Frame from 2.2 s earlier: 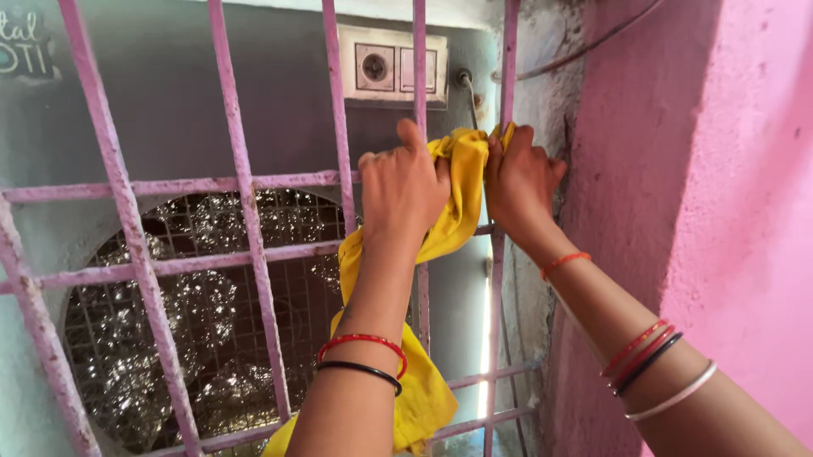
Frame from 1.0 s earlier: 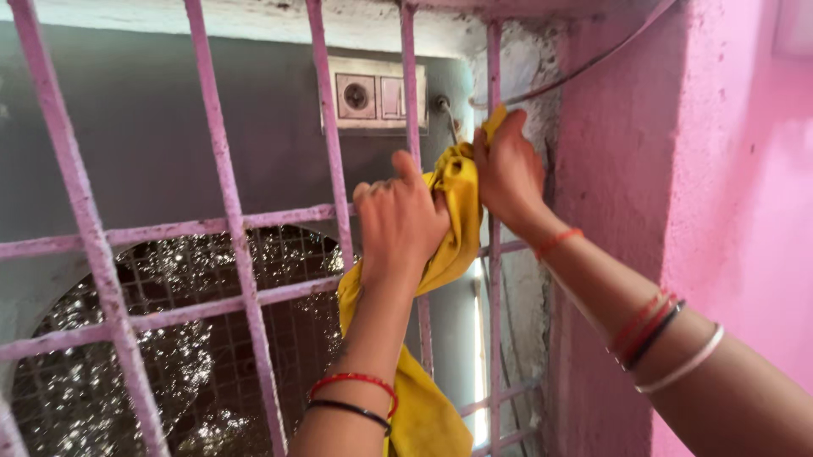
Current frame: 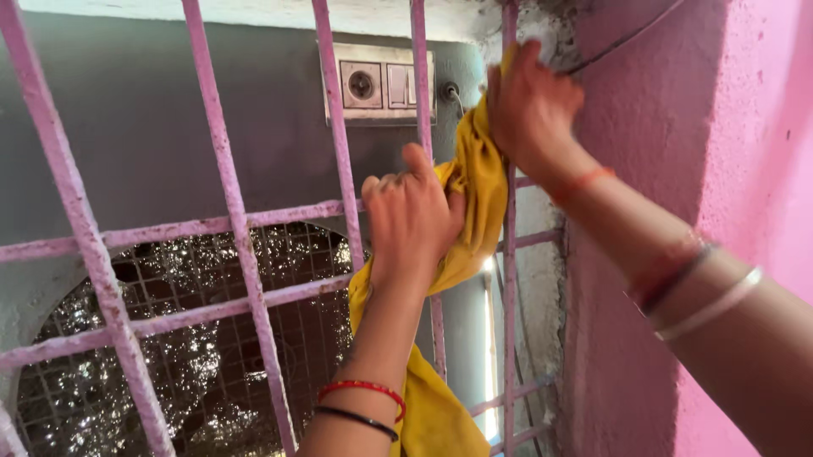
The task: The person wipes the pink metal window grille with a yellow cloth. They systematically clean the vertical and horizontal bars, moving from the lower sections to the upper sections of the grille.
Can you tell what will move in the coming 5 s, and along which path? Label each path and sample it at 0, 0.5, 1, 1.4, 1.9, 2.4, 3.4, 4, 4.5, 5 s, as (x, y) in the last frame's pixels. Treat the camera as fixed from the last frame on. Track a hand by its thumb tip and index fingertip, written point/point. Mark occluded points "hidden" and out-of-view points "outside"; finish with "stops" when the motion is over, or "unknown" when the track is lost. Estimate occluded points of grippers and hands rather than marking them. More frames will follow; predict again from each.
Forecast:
left hand: (451, 187)/(416, 168) (456, 187)/(417, 172) (454, 187)/(417, 170) (457, 181)/(420, 166) (455, 184)/(421, 171) (452, 180)/(420, 171) (453, 180)/(420, 172) (440, 192)/(420, 159) stops
right hand: (495, 66)/(528, 56) (496, 149)/(524, 150) (498, 72)/(526, 63) (500, 139)/(529, 136) (500, 129)/(527, 127) (501, 47)/(529, 44) (494, 31)/(521, 28) (493, 96)/(493, 125) (577, 124)/(586, 116) (518, 96)/(523, 114)

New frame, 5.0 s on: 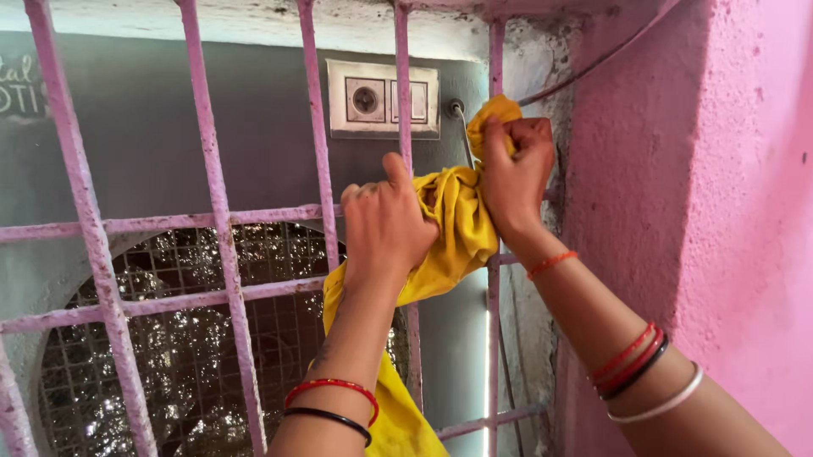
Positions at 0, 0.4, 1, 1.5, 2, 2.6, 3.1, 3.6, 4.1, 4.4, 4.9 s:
yellow cloth: (451, 251) (442, 260) (448, 258) (440, 260) (441, 263) (450, 243) (444, 278) (448, 250) (442, 282) (447, 242) (446, 276)
left hand: (415, 211)/(397, 179) (421, 206)/(395, 180) (412, 208)/(393, 183) (414, 205)/(390, 172) (414, 209)/(393, 180) (413, 196)/(393, 183) (428, 196)/(388, 183) (393, 192)/(389, 185) (426, 197)/(388, 182) (412, 193)/(390, 186) (426, 194)/(389, 181)
right hand: (490, 119)/(497, 136) (473, 140)/(498, 122) (474, 97)/(488, 120) (475, 132)/(494, 142) (450, 145)/(497, 131) (454, 79)/(495, 61) (457, 184)/(490, 176) (456, 78)/(487, 77) (461, 175)/(492, 175) (455, 65)/(497, 59) (466, 161)/(497, 164)

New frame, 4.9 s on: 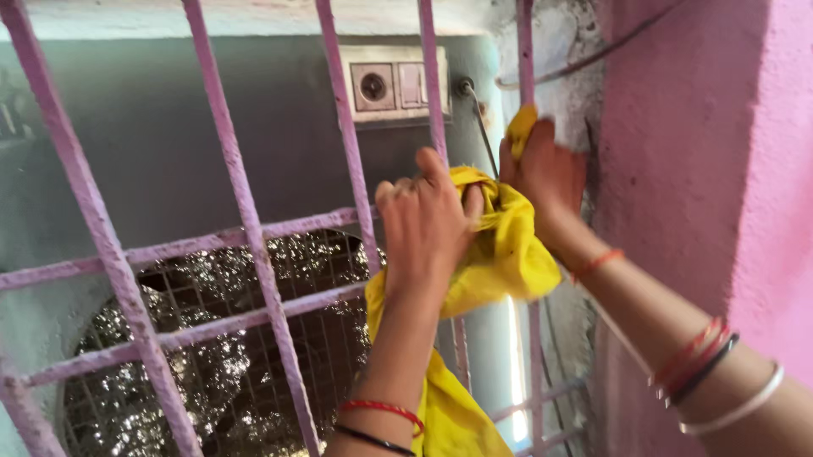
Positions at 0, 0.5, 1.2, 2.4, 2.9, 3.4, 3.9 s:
yellow cloth: (495, 267) (494, 257) (497, 270) (497, 246) (493, 267) (484, 264) (474, 343)
left hand: (473, 182)/(432, 171) (442, 192)/(433, 176) (481, 185)/(432, 171) (433, 181)/(430, 169) (467, 173)/(434, 165) (441, 177)/(426, 178) (433, 298)/(456, 239)
right hand: (504, 142)/(536, 142) (507, 66)/(545, 52) (503, 168)/(541, 156) (497, 61)/(531, 49) (508, 153)/(541, 148) (500, 110)/(523, 95) (507, 243)/(516, 193)

